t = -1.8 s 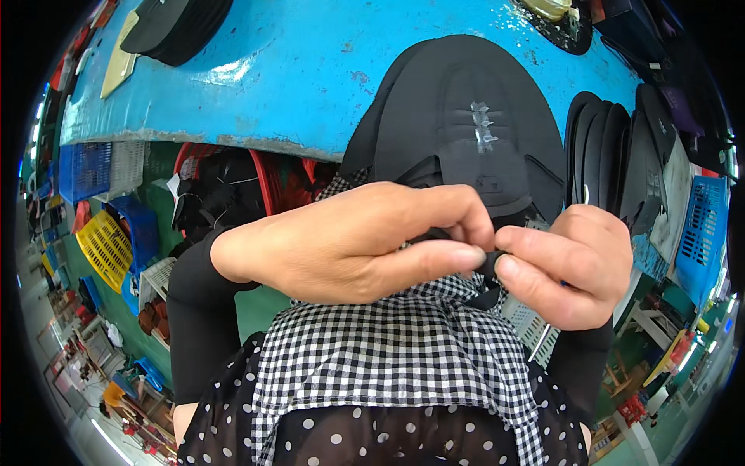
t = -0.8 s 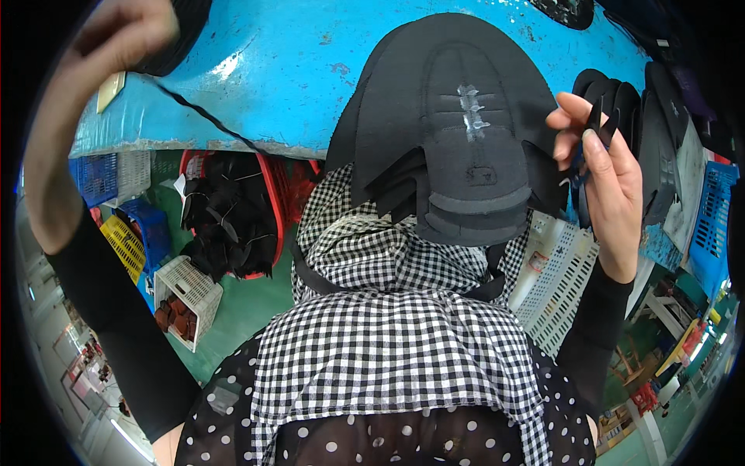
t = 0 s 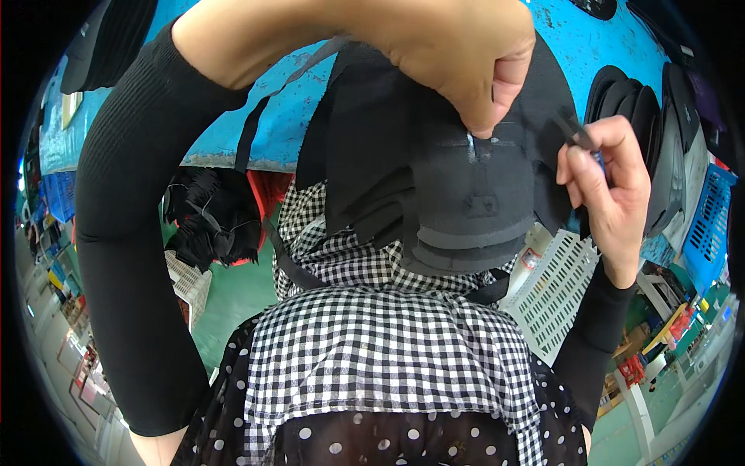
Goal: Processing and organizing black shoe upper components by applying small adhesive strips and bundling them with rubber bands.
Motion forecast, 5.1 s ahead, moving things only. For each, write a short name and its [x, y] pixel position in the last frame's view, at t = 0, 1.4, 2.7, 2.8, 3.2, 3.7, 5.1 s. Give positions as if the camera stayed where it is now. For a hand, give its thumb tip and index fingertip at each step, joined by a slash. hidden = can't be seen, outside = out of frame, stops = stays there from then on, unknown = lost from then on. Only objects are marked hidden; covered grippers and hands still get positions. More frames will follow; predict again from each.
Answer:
black ribbon strip: [291, 79] [323, 77] [269, 67] [263, 66] [334, 79] [327, 85] [338, 71]
blue-handled thread snips: [585, 143] [524, 116] [488, 135] [592, 122] [612, 149] [630, 179] [547, 130]
black shoe upper: [468, 130] [468, 130] [471, 119] [512, 115] [656, 172] [658, 153] [658, 153]
left hand: [499, 130]/[484, 121] [483, 77]/[448, 76] unknown
right hand: [567, 150]/[570, 144] [535, 127]/[542, 114] [494, 141]/[501, 108] [565, 129]/[577, 93] [686, 237]/[683, 220] [614, 178]/[620, 160] [531, 139]/[528, 105]

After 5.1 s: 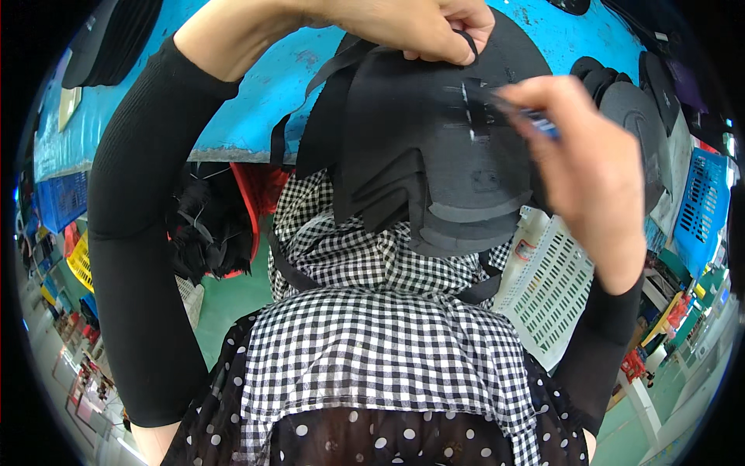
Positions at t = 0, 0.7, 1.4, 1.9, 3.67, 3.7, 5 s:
black ribbon strip: [326, 70] [310, 85] [362, 101] [377, 99] hidden hidden [271, 19]
blue-handled thread snips: [526, 115] [533, 160] [535, 193] [526, 160] [655, 180] [654, 185] [560, 113]
black shoe upper: [460, 116] [656, 142] [616, 144] [616, 144] hidden hidden hidden
black shoe upper: hidden [478, 144] [478, 144] [478, 144] [614, 143] [615, 142] hidden
black shoe upper: hidden hidden hidden hidden [471, 123] [471, 123] [444, 123]
left hand: [465, 50]/[449, 48] [509, 87]/[488, 78] [482, 137]/[472, 132] [495, 102]/[472, 100] [441, 155]/[447, 148] [442, 155]/[446, 148] outside
right hand: [512, 126]/[507, 92] [679, 186]/[685, 162] [526, 195]/[534, 183] [518, 162]/[529, 152] [650, 175]/[646, 179] [640, 174]/[640, 177] [526, 116]/[544, 117]

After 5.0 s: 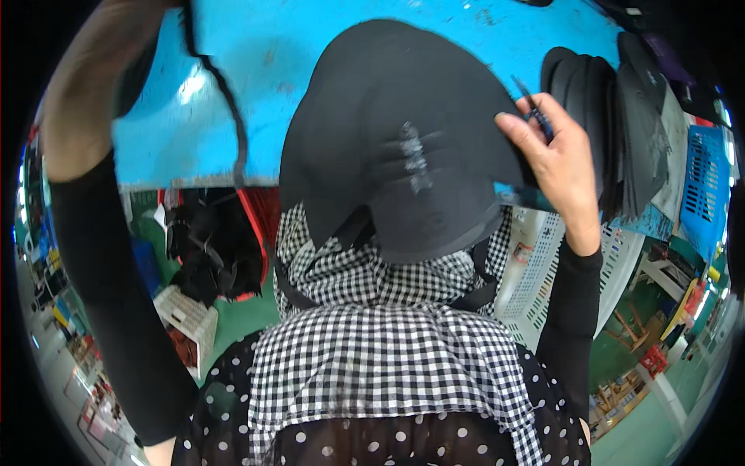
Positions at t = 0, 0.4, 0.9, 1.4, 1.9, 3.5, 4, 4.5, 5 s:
black ribbon strip: [219, 79] [289, 140] [288, 139] [296, 139] [300, 121] [241, 117] [305, 130] [295, 137] [305, 126]
blue-handled thread snips: [536, 112] [540, 114] [520, 119] [472, 182] [468, 130] [477, 90] [685, 194] [478, 163] [484, 130]
black shoe upper: [407, 140] [400, 168] [400, 168] [400, 168] [400, 168] [396, 135] [615, 102] stops
left hand: outside [413, 158]/[415, 156] [427, 164]/[427, 166] [406, 145]/[398, 151] [402, 106]/[389, 106] unknown
right hand: [501, 121]/[521, 118] [513, 114]/[528, 102] [503, 135]/[509, 127] [475, 187]/[479, 175] [476, 136]/[479, 127] [453, 116]/[456, 70] [690, 189]/[682, 167] [481, 166]/[484, 153] [488, 129]/[488, 110]

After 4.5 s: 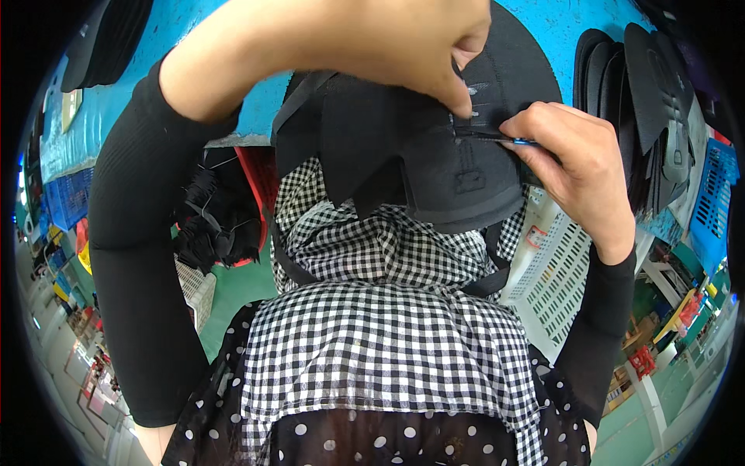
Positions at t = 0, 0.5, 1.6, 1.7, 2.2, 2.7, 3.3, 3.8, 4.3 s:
black ribbon strip: [303, 93] [315, 81] [253, 62] [255, 64] [311, 83] [307, 92] [324, 83] [311, 86] [265, 50]
blue-handled thread snips: [510, 140] [520, 106] [400, 126] [406, 102] [709, 226] [510, 139] [532, 91] [502, 129] hidden
black shoe upper: [454, 119] [454, 119] [454, 119] [428, 87] [632, 90] [632, 90] [632, 90] [632, 90] hidden
black shoe upper: hidden hidden hidden hidden [458, 120] [458, 120] [458, 120] [458, 120] [587, 62]
left hand: [456, 80]/[444, 60] [449, 52]/[426, 56] unknown
right hand: [512, 144]/[518, 130] [523, 104]/[526, 84] [436, 132]/[437, 94] [438, 110]/[430, 76] [722, 219]/[715, 205] [507, 145]/[517, 135] [521, 104]/[533, 86] [494, 138]/[497, 105] [603, 99]/[611, 69]

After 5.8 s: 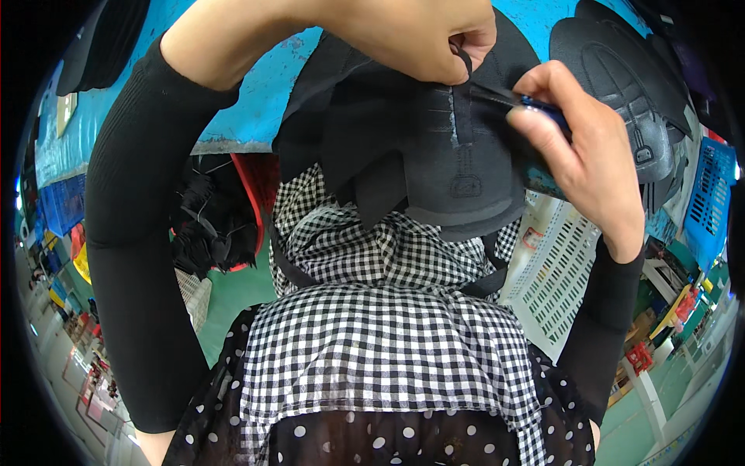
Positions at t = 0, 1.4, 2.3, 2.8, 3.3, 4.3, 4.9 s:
black ribbon strip: [326, 77] [315, 99] [328, 97] [327, 96] [322, 67] [317, 89] [319, 87]
blue-handled thread snips: [524, 101] [700, 225] [511, 135] [495, 104] [415, 183] [534, 151] [524, 146]
left hand: [471, 70]/[452, 70] [509, 151]/[486, 147] [465, 90]/[452, 77] [468, 80]/[463, 81] outside [476, 116]/[465, 111] [470, 119]/[465, 113]
right hand: [515, 113]/[522, 96] [710, 213]/[703, 183] [514, 141]/[517, 129] [490, 112]/[516, 102] [445, 174]/[446, 130] [537, 153]/[540, 146] [517, 150]/[521, 141]

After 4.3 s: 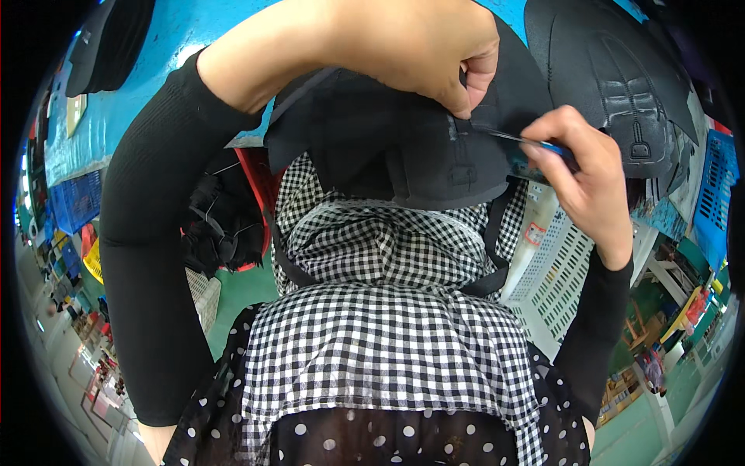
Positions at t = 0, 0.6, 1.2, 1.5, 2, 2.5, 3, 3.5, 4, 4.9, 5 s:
black ribbon strip: [305, 86] [306, 85] [322, 75] [320, 75] [310, 31] [272, 80] [289, 99] [312, 81] [310, 84] [277, 80] [293, 83]
blue-handled thread snips: [530, 142] [518, 137] [500, 93] [482, 82] [414, 142] [474, 138] [537, 138] [483, 107] [470, 77] [705, 180] [716, 192]
black shoe upper: [445, 119] [445, 119] [445, 119] [445, 119] [445, 119] [640, 91] [607, 69] [607, 69] [607, 69] hidden hidden
black shoe upper: hidden hidden hidden hidden hidden [427, 112] [427, 112] [427, 112] [427, 112] [637, 89] [603, 76]
left hand: [462, 106]/[454, 102] [456, 109]/[453, 104] [458, 63]/[447, 56] [452, 58]/[443, 52] outside [459, 82]/[450, 81] [434, 97]/[428, 81] [435, 66]/[424, 64] [419, 54]/[409, 52] [451, 72]/[443, 71] [459, 109]/[453, 106]
right hand: [533, 144]/[535, 136] [512, 142]/[515, 131] [507, 100]/[507, 83] [493, 85]/[508, 77] [437, 151]/[441, 110] [708, 161]/[703, 138] [528, 142]/[532, 128] [492, 109]/[493, 96] [483, 86]/[499, 72] [705, 158]/[698, 124] [723, 178]/[713, 143]

